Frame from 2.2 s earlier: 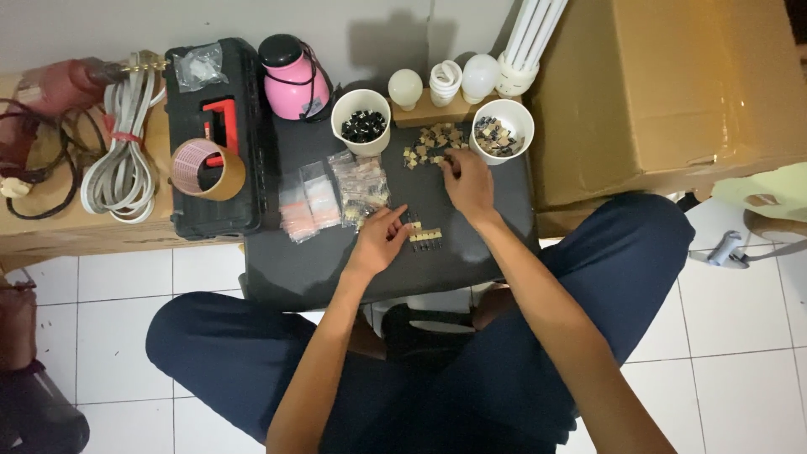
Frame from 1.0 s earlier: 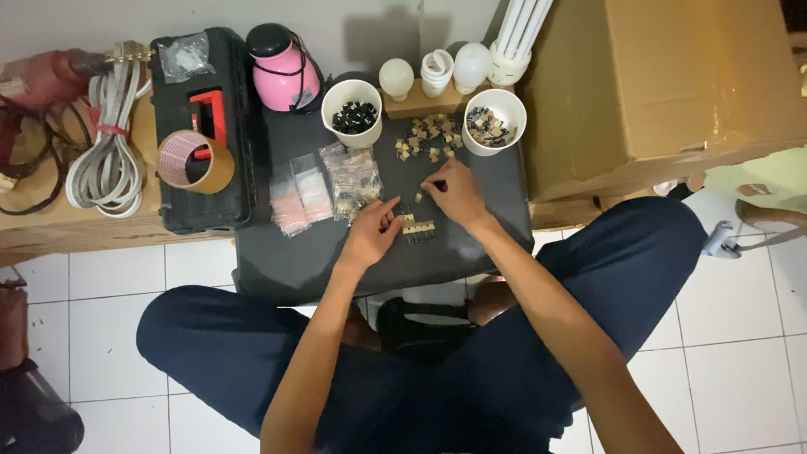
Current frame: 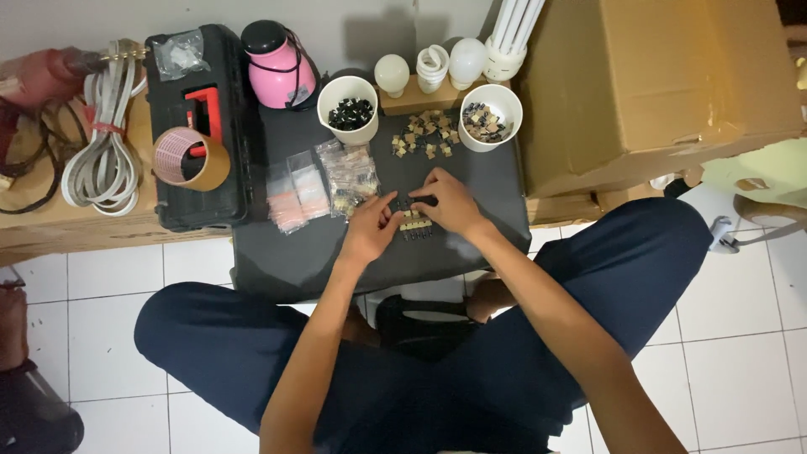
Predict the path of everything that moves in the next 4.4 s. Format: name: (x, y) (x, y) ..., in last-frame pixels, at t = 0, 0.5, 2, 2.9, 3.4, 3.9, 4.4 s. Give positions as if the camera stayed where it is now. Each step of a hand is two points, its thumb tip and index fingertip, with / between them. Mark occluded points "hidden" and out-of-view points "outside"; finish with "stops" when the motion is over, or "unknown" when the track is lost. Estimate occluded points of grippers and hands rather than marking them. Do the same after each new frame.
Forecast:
small tan switch component: hidden hidden hidden (430, 150) (429, 156) (422, 178) (427, 177)
right hand: (412, 205)/(410, 198) (412, 204)/(411, 199) (413, 203)/(411, 197) (429, 152)/(432, 153) (429, 155)/(433, 156) (422, 175)/(420, 172) (429, 175)/(419, 162)

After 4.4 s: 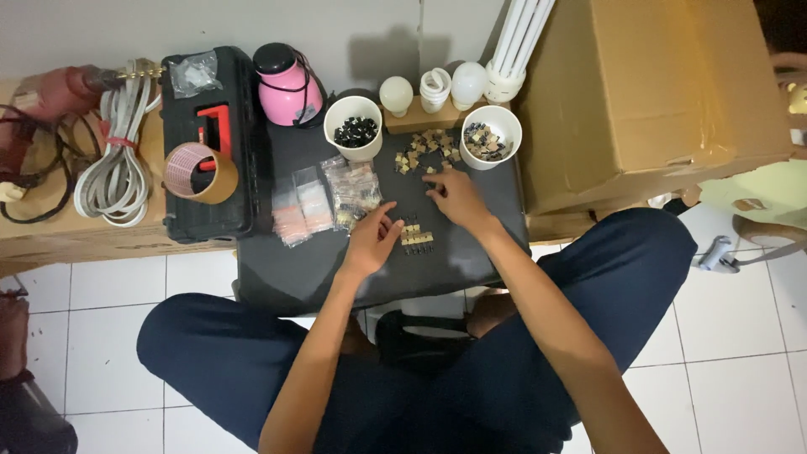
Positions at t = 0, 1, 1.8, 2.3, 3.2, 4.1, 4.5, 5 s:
small tan switch component: (429, 192) (422, 224) stops
small tan switch component: hidden hidden (414, 164) (413, 165) (424, 193) (431, 213) (432, 224) (428, 225)
left hand: (398, 221)/(393, 205) (405, 225)/(393, 204) (400, 226)/(394, 208) (399, 226)/(394, 207) (399, 224)/(394, 206) (411, 223)/(392, 202) stops
right hand: (430, 190)/(421, 177) (422, 217)/(421, 210) (421, 175)/(421, 169) (411, 177)/(414, 174) (433, 182)/(423, 186) (432, 208)/(438, 195) (431, 216)/(429, 207) (428, 215)/(428, 206)

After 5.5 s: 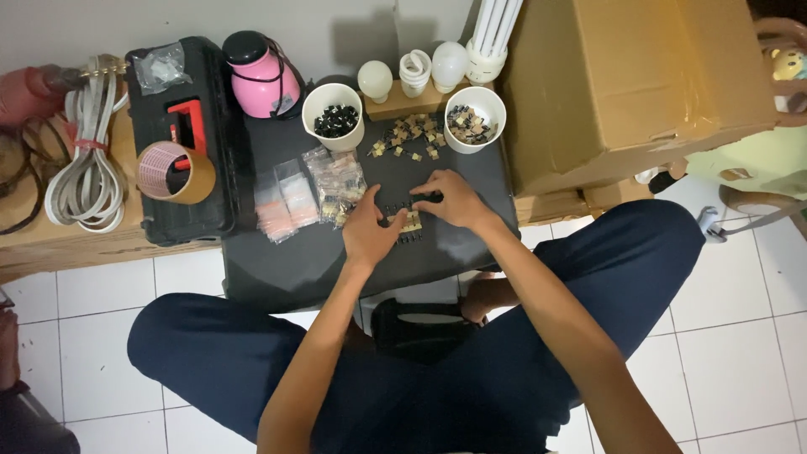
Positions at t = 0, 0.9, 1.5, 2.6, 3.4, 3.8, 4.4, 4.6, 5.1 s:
small tan switch component: hidden (423, 166) (416, 174) (431, 214) (430, 221) stops
left hand: (404, 211)/(378, 187) (384, 214)/(378, 195) stops
right hand: (414, 202)/(410, 193) (418, 167)/(418, 167) (416, 169)/(410, 160) (436, 212)/(447, 219) (433, 219)/(444, 233) (442, 189)/(443, 195) (434, 170)/(435, 163) (433, 169)/(432, 152) (438, 169)/(435, 165)

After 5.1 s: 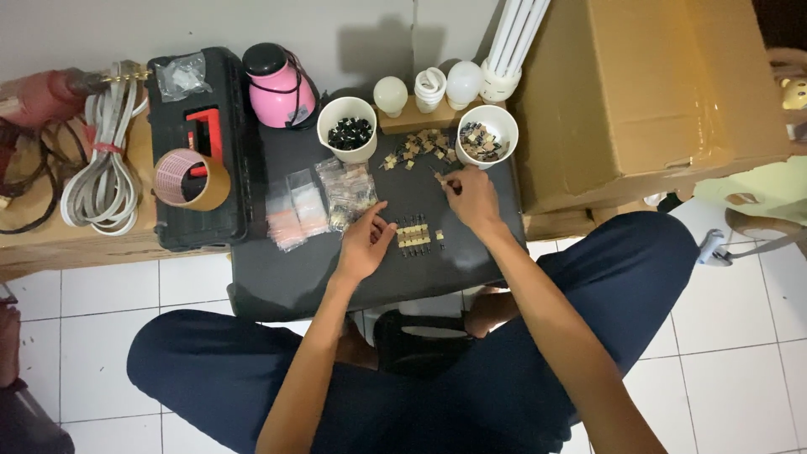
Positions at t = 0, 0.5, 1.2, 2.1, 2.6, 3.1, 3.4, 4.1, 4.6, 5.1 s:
small tan switch component: (453, 184) (442, 201) (437, 223) stops
right hand: (449, 184)/(447, 180) (445, 197)/(446, 186) (437, 216)/(436, 205) (433, 217)/(432, 206) (433, 218)/(434, 206) (434, 219)/(433, 209) (438, 188)/(436, 183) (444, 175)/(442, 176) (448, 185)/(441, 184) (451, 191)/(448, 187)

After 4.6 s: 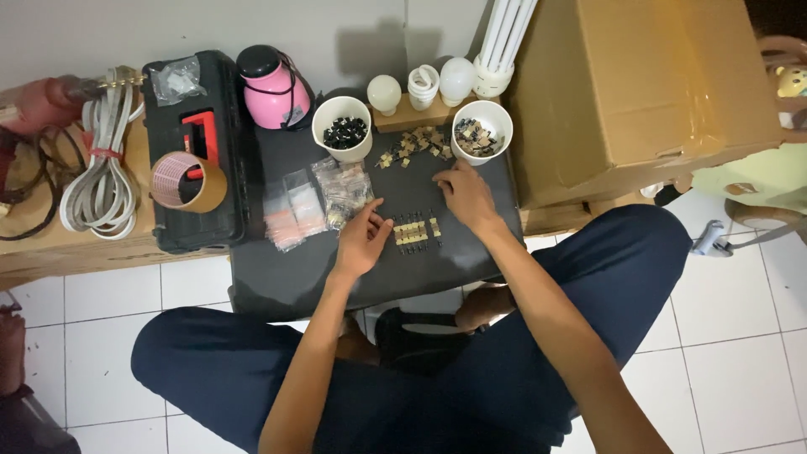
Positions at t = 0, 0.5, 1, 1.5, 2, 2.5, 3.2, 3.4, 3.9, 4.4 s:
small tan switch component: (440, 183) (443, 188) (440, 190) (440, 193) (443, 214) (444, 227) stops
right hand: (444, 182)/(437, 181) (447, 187)/(444, 184) (445, 194)/(445, 191) (443, 197)/(443, 194) (447, 220)/(446, 219) (450, 237)/(447, 230) (451, 240)/(446, 233) (448, 243)/(449, 231) (450, 214)/(445, 202) (444, 174)/(444, 157)

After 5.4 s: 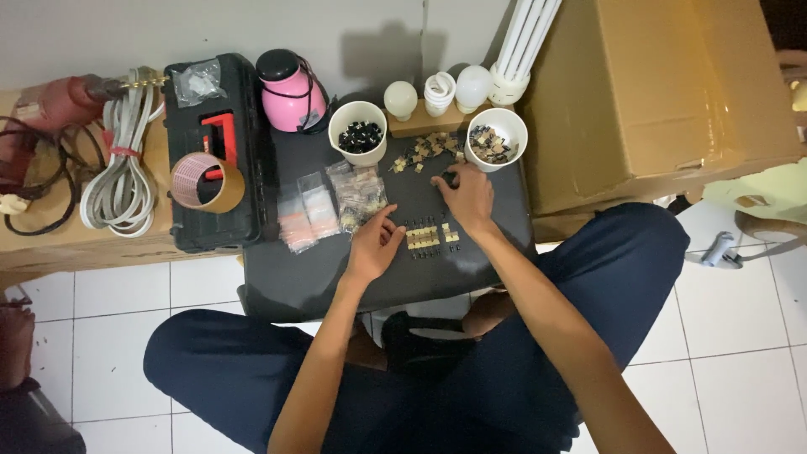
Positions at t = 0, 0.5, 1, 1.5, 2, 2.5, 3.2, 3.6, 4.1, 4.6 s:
small tan switch component: (438, 182) (445, 201) (453, 218) (452, 224) stops
small tan switch component: hidden hidden (460, 157) (460, 157) (460, 157) (459, 156) (459, 161) (459, 160) (452, 162) (442, 168)
right hand: (437, 177)/(449, 169) (446, 197)/(441, 184) (454, 214)/(449, 200) (455, 219)/(451, 207) (450, 212)/(450, 201) (452, 179)/(460, 161) (464, 172)/(466, 176) (463, 170)/(466, 174) (450, 173)/(451, 176) (450, 174)/(440, 171)

